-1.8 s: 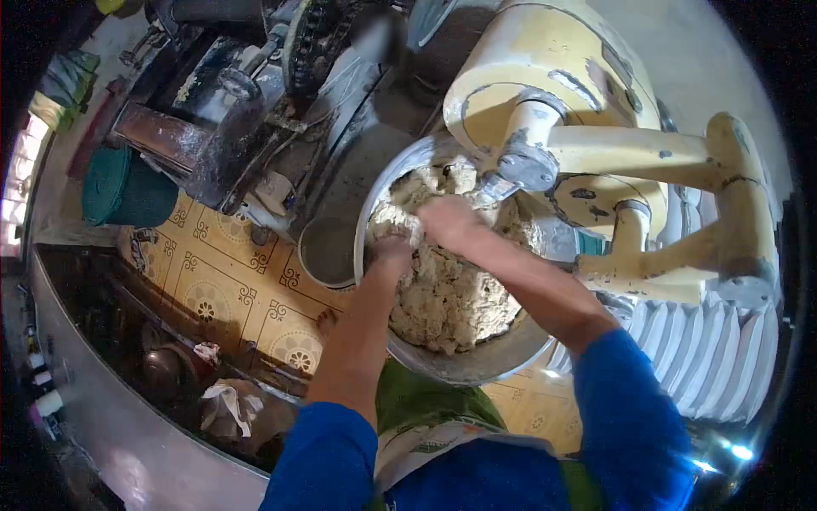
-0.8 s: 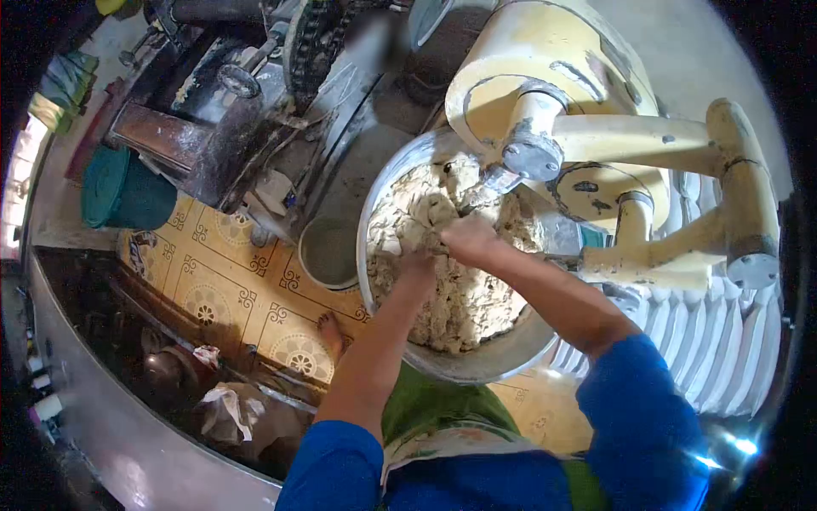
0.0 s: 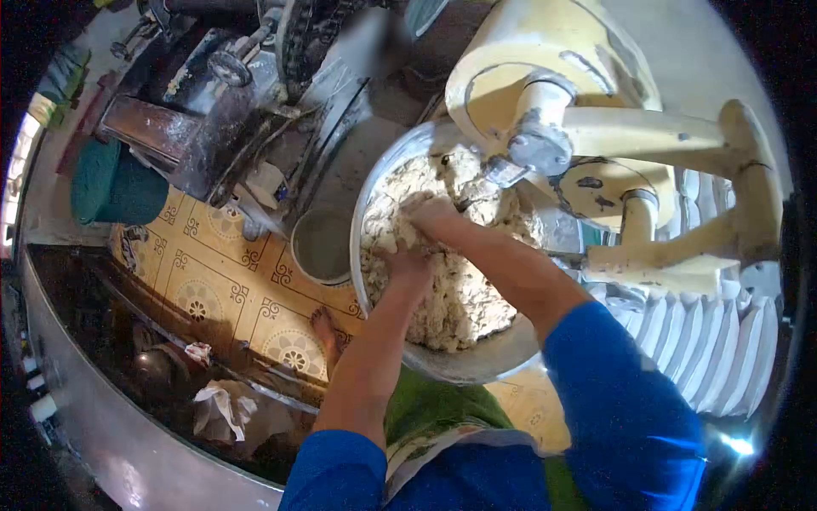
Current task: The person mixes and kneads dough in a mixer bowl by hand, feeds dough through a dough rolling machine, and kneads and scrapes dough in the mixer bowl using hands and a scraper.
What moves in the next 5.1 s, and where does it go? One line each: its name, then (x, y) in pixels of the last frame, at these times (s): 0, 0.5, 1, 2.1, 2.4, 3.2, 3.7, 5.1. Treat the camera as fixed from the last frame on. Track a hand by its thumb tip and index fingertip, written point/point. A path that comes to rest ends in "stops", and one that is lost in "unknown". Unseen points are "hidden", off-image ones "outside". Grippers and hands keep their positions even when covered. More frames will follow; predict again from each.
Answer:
knife with red handle: hidden hidden hidden (480, 269) (509, 301) hidden hidden (616, 320)
left hand: (421, 275)/(421, 259) (420, 263)/(421, 247) (419, 279)/(421, 257) (490, 317)/(489, 293) (490, 323)/(493, 303) (489, 323)/(490, 302) (507, 327)/(507, 311) (482, 342)/(492, 331)
right hand: (427, 225)/(421, 220) (423, 222)/(416, 217) (434, 234)/(432, 221) (500, 285)/(500, 285) (523, 301)/(525, 298) (510, 290)/(508, 288) (507, 286)/(505, 283) (633, 339)/(631, 329)

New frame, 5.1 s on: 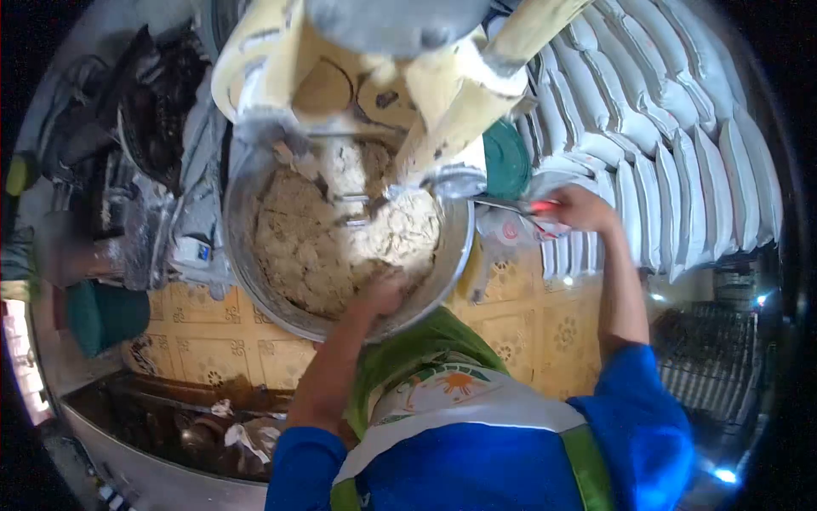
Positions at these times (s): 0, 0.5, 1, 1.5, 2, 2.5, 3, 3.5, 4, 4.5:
knife with red handle: (517, 207) (446, 24) (427, 11) outside stops
large lump of dough: hidden hidden hidden (405, 235) (409, 226) (367, 269) (384, 258) (403, 223) (360, 274) (383, 242)
left hand: (399, 293)/(409, 278) (346, 335)/(351, 305) (288, 346)/(288, 316) (381, 302)/(395, 280) (402, 255)/(412, 236) (340, 274)/(347, 263) (392, 281)/(405, 264) (403, 285)/(412, 272) (332, 301)/(346, 291) (316, 296)/(334, 286)
right hand: (542, 217)/(538, 207) (461, 27)/(454, 3) (513, 134)/(517, 127) (419, 240)/(432, 247) (417, 231)/(430, 240) (357, 260)/(369, 263) (383, 266)/(390, 264) (405, 241)/(414, 245) (352, 260)/(363, 264) (417, 242)/(419, 243)

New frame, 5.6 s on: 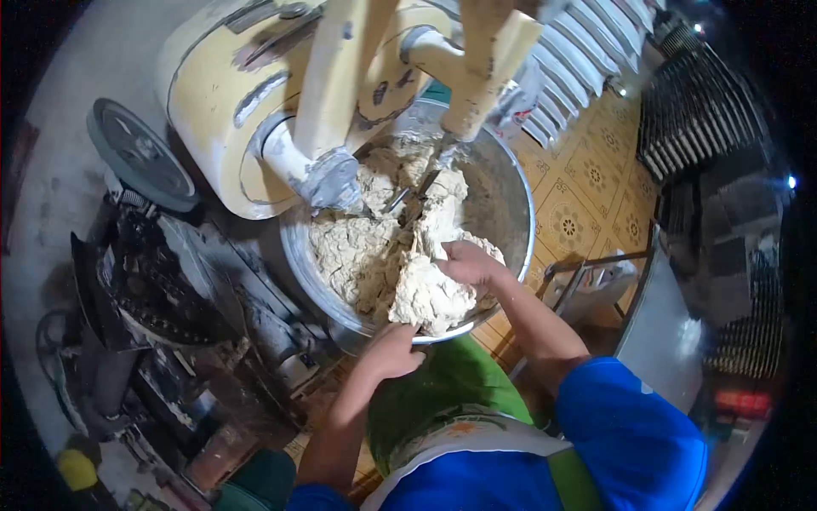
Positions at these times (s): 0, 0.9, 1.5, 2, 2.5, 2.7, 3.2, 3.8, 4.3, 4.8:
large lump of dough: (431, 275) (475, 258) (460, 253) (467, 279) (468, 265) (463, 258) (463, 271) (629, 148) (604, 100) hidden
left hand: (421, 346)/(418, 323) (452, 250)/(434, 236) (431, 242)/(437, 240) (461, 304)/(437, 282) (461, 301)/(426, 263) (440, 260)/(413, 248) (413, 258)/(436, 255) unknown
right hand: (438, 263)/(439, 253) (436, 235)/(432, 236) (447, 228)/(435, 233) (462, 223)/(461, 234) (459, 208)/(453, 218) (474, 211)/(466, 219) (472, 232)/(456, 229) (633, 272)/(605, 266) (618, 269)/(567, 279) unknown

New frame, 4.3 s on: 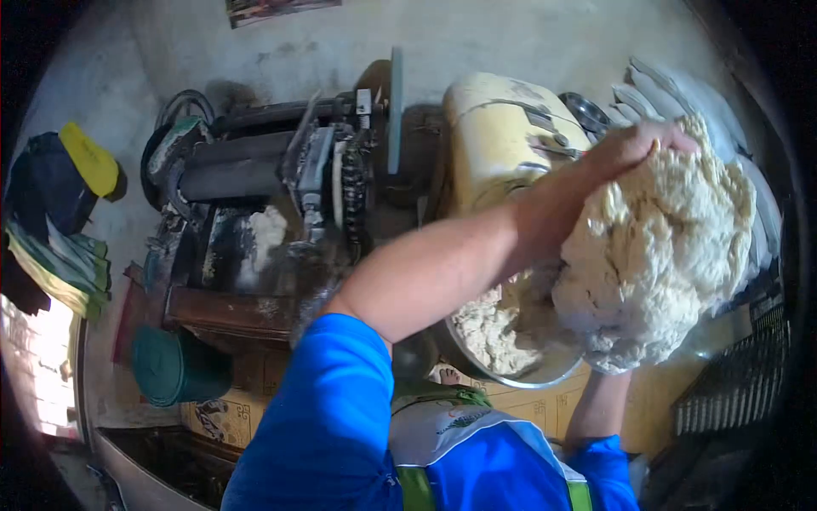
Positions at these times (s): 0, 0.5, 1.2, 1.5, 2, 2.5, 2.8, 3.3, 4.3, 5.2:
large lump of dough: (654, 249) (272, 46) (250, 144) (250, 144) (250, 144) (250, 144) hidden hidden hidden hidden
large lump of dough: hidden hidden (468, 290) (483, 313) (496, 328) (488, 337) (497, 334) (505, 347) (494, 339) (513, 345)
left hand: (672, 169)/(685, 149) outside (269, 278)/(265, 262) (401, 309)/(397, 297) (479, 300)/(455, 297) (474, 310)/(449, 294) (472, 305)/(451, 296) (488, 340)/(475, 327) (462, 307)/(446, 307) (494, 329)/(485, 334)
right hand: (635, 329)/(616, 304) (296, 11)/(278, 16) (433, 299)/(430, 292) (493, 349)/(491, 340) (493, 323)/(501, 312) (485, 344)/(486, 334) (486, 311)/(483, 317) (507, 349)/(506, 334) (492, 334)/(495, 332) (513, 335)/(509, 324)

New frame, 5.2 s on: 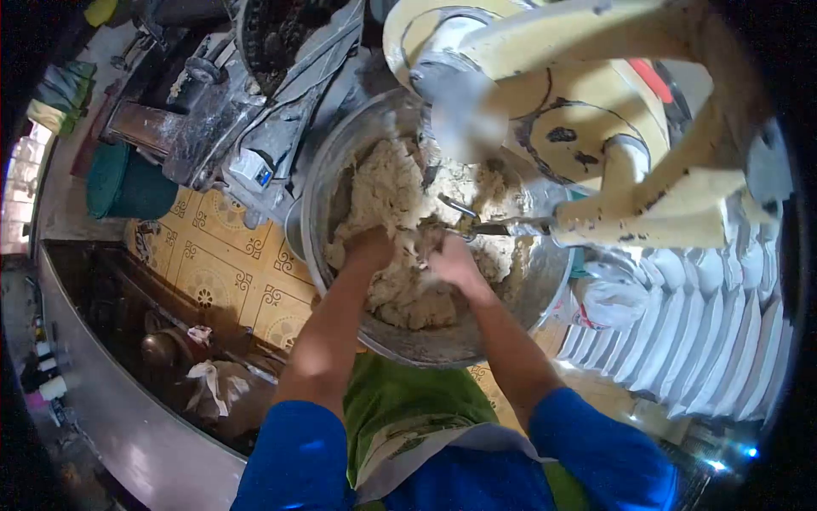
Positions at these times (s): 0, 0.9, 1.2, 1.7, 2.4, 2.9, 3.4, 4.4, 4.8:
large lump of dough: (406, 278) (407, 271) (406, 272) (409, 291) (397, 271) (404, 273) (418, 304) (383, 276) (421, 288)
left hand: (394, 245)/(384, 244) (382, 194)/(349, 185) (386, 209)/(367, 187) (406, 263)/(393, 251) (361, 208)/(357, 207) (370, 204)/(368, 205) (446, 280)/(431, 270) (449, 323)/(440, 282) (383, 234)/(375, 232)
right hand: (417, 266)/(425, 251) (412, 256)/(423, 259) (412, 239)/(413, 231) (435, 307)/(436, 275) (391, 237)/(409, 233) (393, 229)/(403, 234) (455, 307)/(450, 293) (353, 252)/(358, 245) (390, 275)/(394, 258)

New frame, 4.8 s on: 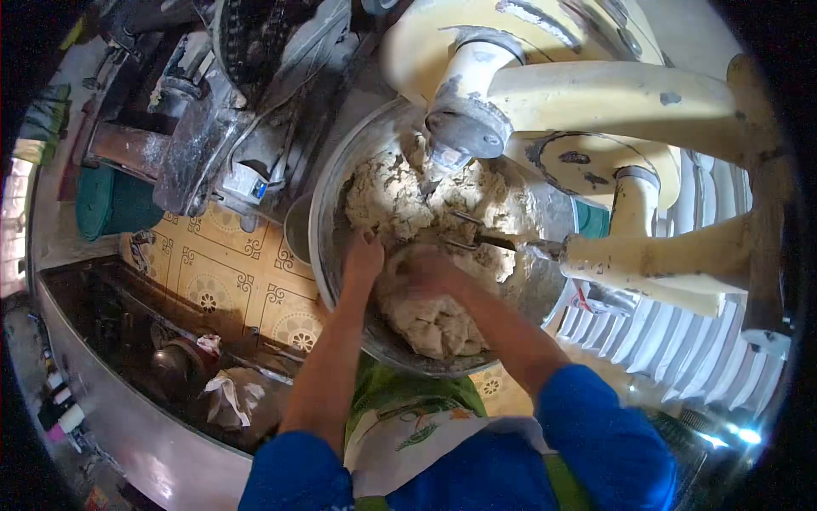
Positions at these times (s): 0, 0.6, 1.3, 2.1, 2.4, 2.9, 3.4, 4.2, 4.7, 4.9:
large lump of dough: (431, 304) (433, 296) (441, 298) hidden hidden outside stops
small piece of dough: hidden hidden hidden hidden hidden hidden hidden (469, 270) (392, 296) (369, 292)
left hand: (388, 245)/(380, 242) (393, 230)/(390, 234) (396, 263)/(406, 263) unknown
right hand: (399, 291)/(402, 270) (461, 287)/(459, 280) (453, 305)/(440, 296) unknown

